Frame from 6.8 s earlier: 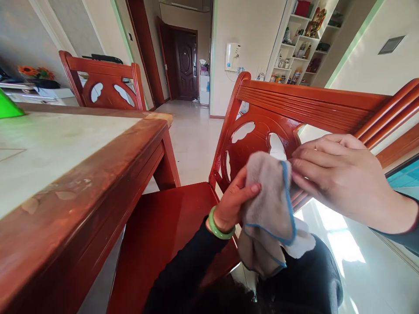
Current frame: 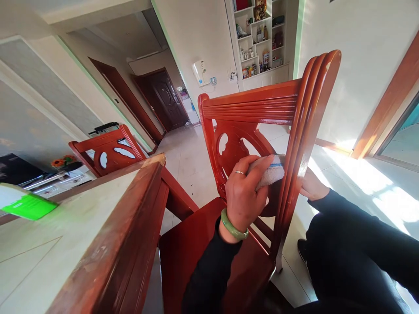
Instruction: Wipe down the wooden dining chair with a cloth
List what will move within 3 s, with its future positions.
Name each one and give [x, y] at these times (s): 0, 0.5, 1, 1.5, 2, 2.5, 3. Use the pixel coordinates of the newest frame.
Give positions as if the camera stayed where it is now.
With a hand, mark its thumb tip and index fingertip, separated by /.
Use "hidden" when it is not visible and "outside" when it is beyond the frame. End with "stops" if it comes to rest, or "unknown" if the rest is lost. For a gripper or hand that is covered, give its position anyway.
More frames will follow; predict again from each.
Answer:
grey cloth with blue trim: [271, 172] [258, 151] [290, 114] [325, 72] [309, 137] [297, 186] [323, 96]
left hand: [254, 182]/[271, 160] [243, 164]/[247, 141] [278, 150]/[282, 127] [286, 155]/[292, 119] [279, 160]/[288, 127] [267, 163]/[290, 124] [252, 158]/[298, 121]
right hand: [279, 167]/[274, 164] [331, 123]/[322, 111] unknown

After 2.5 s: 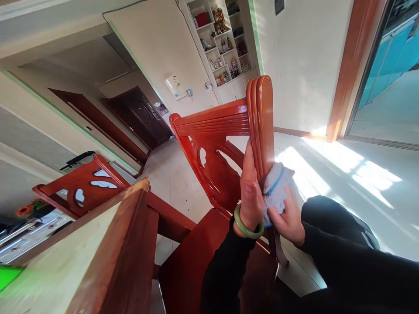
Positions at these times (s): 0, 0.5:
grey cloth with blue trim: [277, 188] [273, 110]
left hand: [238, 179]/[255, 135] [225, 176]/[261, 132]
right hand: [267, 204]/[273, 180] [263, 133]/[271, 88]

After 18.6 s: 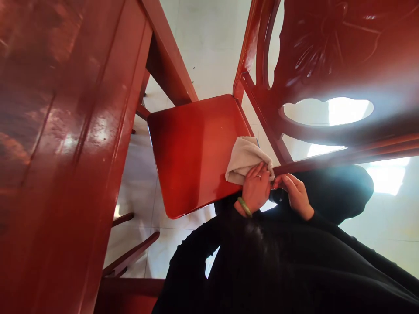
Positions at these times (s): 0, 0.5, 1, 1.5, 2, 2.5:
grey cloth with blue trim: [247, 159] [273, 179] [228, 166] [220, 115] [155, 139] [156, 156]
left hand: [268, 181]/[272, 175] [288, 205]/[290, 201] [223, 176]/[220, 157] [232, 126]/[237, 115] [167, 140]/[164, 130] [171, 161]/[172, 150]
right hand: [283, 175]/[277, 184] [285, 187]/[277, 190] [240, 182]/[226, 169] [263, 182]/[251, 170] [267, 184]/[256, 172] [243, 185]/[236, 174]

